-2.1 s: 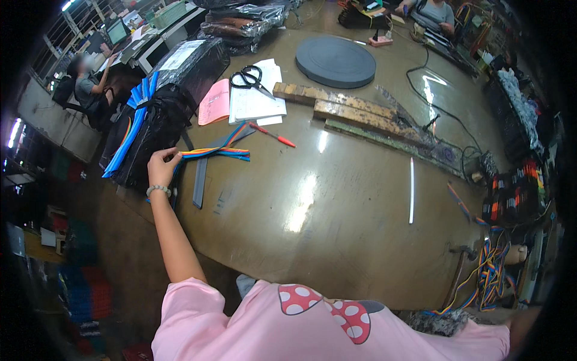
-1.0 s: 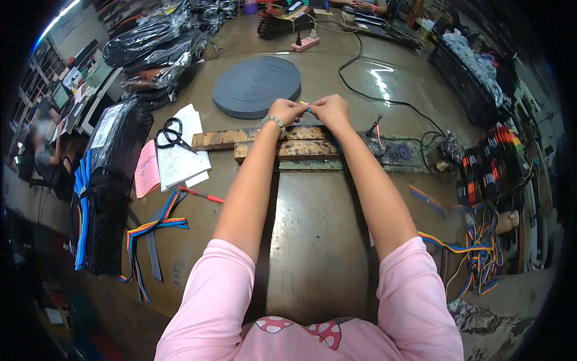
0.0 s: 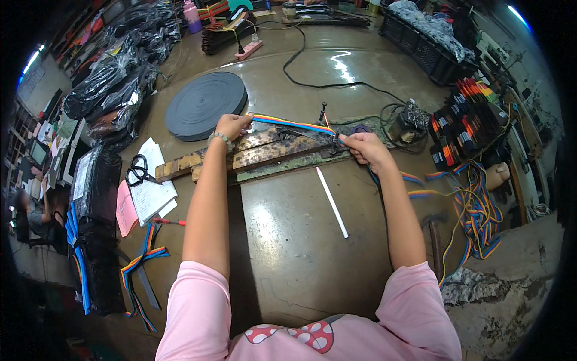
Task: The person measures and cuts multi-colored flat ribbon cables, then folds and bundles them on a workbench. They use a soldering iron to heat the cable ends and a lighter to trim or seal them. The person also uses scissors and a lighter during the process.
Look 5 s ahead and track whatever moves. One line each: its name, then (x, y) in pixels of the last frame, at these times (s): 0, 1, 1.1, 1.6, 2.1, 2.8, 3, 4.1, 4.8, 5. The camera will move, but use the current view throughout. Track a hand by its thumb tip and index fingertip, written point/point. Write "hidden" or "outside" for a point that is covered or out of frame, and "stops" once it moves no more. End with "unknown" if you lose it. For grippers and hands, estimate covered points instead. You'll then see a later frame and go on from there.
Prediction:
long rainbow-striped ribbon: (478, 209) (476, 210) (476, 210) (478, 212) (480, 207) (478, 207) (479, 207) (472, 230) stops
short rainbow ribbon piece: hidden hidden hidden (268, 121) (302, 126) (309, 128) (309, 128) (270, 228) stops
left hand: (254, 114)/(251, 125) (253, 114)/(249, 124) (254, 113)/(249, 124) (223, 101)/(228, 108) (309, 122)/(306, 118) (317, 126)/(314, 125) (316, 126)/(314, 125) (274, 230)/(270, 225) stops
right hand: (340, 137)/(345, 147) (340, 138)/(346, 145) (340, 137)/(345, 145) (349, 126)/(346, 126) (335, 123)/(335, 127) (332, 123)/(332, 129) (333, 124)/(333, 129) (287, 224)/(290, 219) (291, 233)/(288, 225) (285, 241)/(282, 226)

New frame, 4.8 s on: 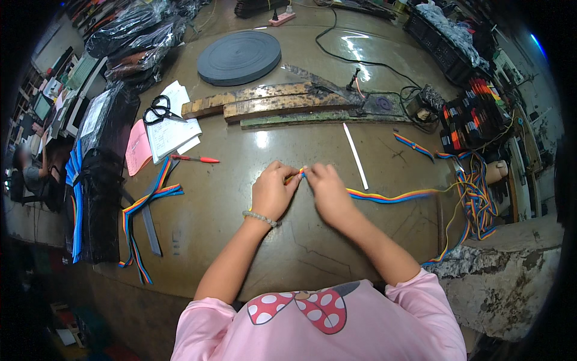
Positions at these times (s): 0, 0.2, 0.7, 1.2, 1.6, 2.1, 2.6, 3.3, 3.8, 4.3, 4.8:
long rainbow-striped ribbon: (476, 196) (477, 197) (480, 197) (485, 191) (482, 184) (480, 182) (478, 187) (474, 189) (475, 202) (477, 198) (486, 186)
short rainbow ribbon piece: (295, 174) (295, 175) (299, 170) (310, 153) (285, 57) (287, 68) (284, 71) (283, 72) (158, 118) (153, 201) (153, 201)
left hand: (299, 176)/(296, 174) (297, 176)/(293, 173) (293, 166)/(292, 161) (319, 155)/(314, 153) (279, 59)/(277, 64) (281, 69)/(277, 76) (278, 72)/(275, 79) (282, 74)/(277, 81) (148, 123)/(154, 115) (181, 149)/(172, 135) (246, 146)/(246, 129)
right hand: (313, 182)/(310, 174) (306, 189)/(305, 174) (319, 185)/(319, 172) (327, 158)/(328, 156) (394, 93)/(395, 105) (377, 84)/(378, 94) (368, 103)/(370, 114) (369, 108)/(372, 115) (416, 90)/(413, 97) (475, 156)/(486, 162) (509, 174)/(514, 168)

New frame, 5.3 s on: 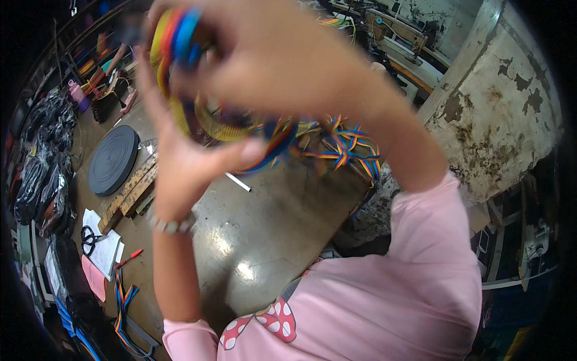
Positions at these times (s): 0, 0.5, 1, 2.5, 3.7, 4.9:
long rainbow-striped ribbon: (248, 126) (173, 138) (228, 103) (138, 193) (105, 237) (73, 301)
left hand: (250, 137)/(187, 61) (113, 91)/(127, 82) (259, 123)/(244, 88) (135, 194)/(132, 168) (101, 248)/(91, 235) (66, 297)/(63, 286)
right hand: (184, 93)/(171, 42) (297, 156)/(293, 143) (195, 95)/(194, 66) (161, 168)/(153, 132) (189, 162)/(177, 118) (261, 305)/(242, 275)

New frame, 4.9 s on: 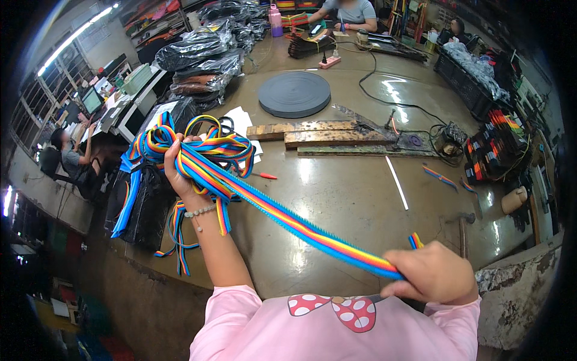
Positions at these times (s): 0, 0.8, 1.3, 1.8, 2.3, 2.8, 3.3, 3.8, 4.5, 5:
long rainbow-striped ribbon: (200, 158) (171, 158) (196, 180) (257, 150) (276, 150) (278, 163) (294, 173) (305, 148) (312, 158) (320, 188)
left hand: (173, 145)/(180, 137) (182, 158)/(166, 139) (208, 189)/(163, 126) (253, 128)/(232, 117) (303, 170)/(262, 128) (271, 159)/(269, 121) (274, 150)/(294, 143) (301, 156)/(303, 145) (306, 158)/(315, 147) (292, 179)/(281, 180)
right hand: (380, 296)/(386, 266) (234, 232)/(241, 221) (353, 162)/(370, 112) (267, 204)/(273, 202) (306, 203)/(315, 199) (369, 152)/(370, 140) (307, 180)/(310, 156) (327, 171)/(324, 156) (334, 153)/(328, 134) (325, 180)/(324, 172)

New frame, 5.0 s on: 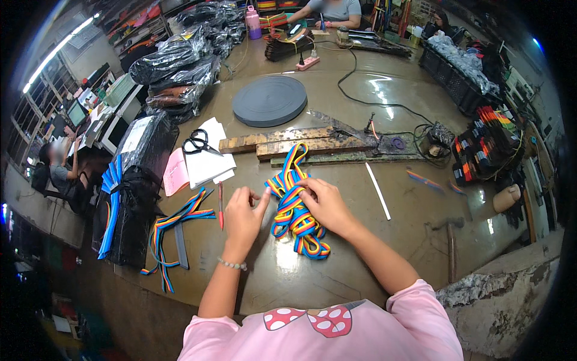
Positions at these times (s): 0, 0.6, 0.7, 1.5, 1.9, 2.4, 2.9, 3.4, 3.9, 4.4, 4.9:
long rainbow-striped ribbon: (294, 203) (290, 211) (288, 209) (290, 210) (291, 213) (295, 214) (310, 216) (313, 197) (269, 65) (263, 91) (263, 91)
left hand: (266, 194)/(255, 195) (284, 201)/(281, 194) (283, 206)/(284, 197) (288, 198)/(285, 192) (279, 192)/(282, 200) (281, 178)/(292, 186) (289, 183)/(294, 189) (263, 166)/(284, 168) (267, 166)/(278, 166) (368, 234)/(379, 204) (335, 233)/(346, 190)
right hand: (299, 194)/(298, 186) (298, 215)/(301, 208) (297, 214)/(296, 207) (298, 206)/(295, 195) (295, 201)/(292, 192) (292, 209)/(297, 199) (314, 206)/(318, 210) (310, 232)/(304, 190) (262, 93)/(254, 57) (343, 178)/(313, 175) (340, 170)/(310, 165)

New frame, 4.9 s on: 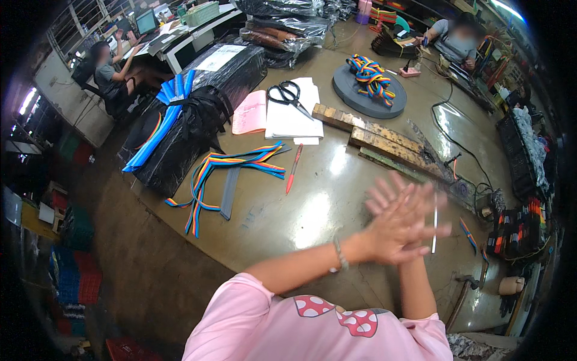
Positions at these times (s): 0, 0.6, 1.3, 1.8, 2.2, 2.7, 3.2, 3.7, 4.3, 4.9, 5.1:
red pen: (293, 170) (316, 172) (318, 120) (312, 121) (316, 117) (315, 119) (316, 121) (319, 133) (329, 138) stops
black ribbon roll with striped edge: (143, 132) (143, 132) (143, 132) (143, 132) (143, 132) (143, 132) (143, 132) (143, 132) (138, 111) (405, 215) (369, 225)
left hand: (416, 249)/(442, 215) (361, 249)/(365, 245) (371, 254)/(378, 246) (372, 255)/(379, 245) (371, 253)/(377, 241) (371, 250)/(377, 239) (370, 249)/(377, 240) (272, 159)/(268, 157) (149, 124)/(119, 87) (392, 218)/(391, 181) (375, 219)/(373, 207)
right hand: (424, 190)/(399, 172) (311, 163)/(314, 165) (298, 110)/(306, 120) (295, 114)/(305, 122) (301, 112)/(308, 120) (299, 114)/(307, 121) (298, 116)/(306, 124) (316, 138)/(331, 141) (389, 185)/(393, 182) (421, 233)/(431, 211) (416, 240)/(418, 234)

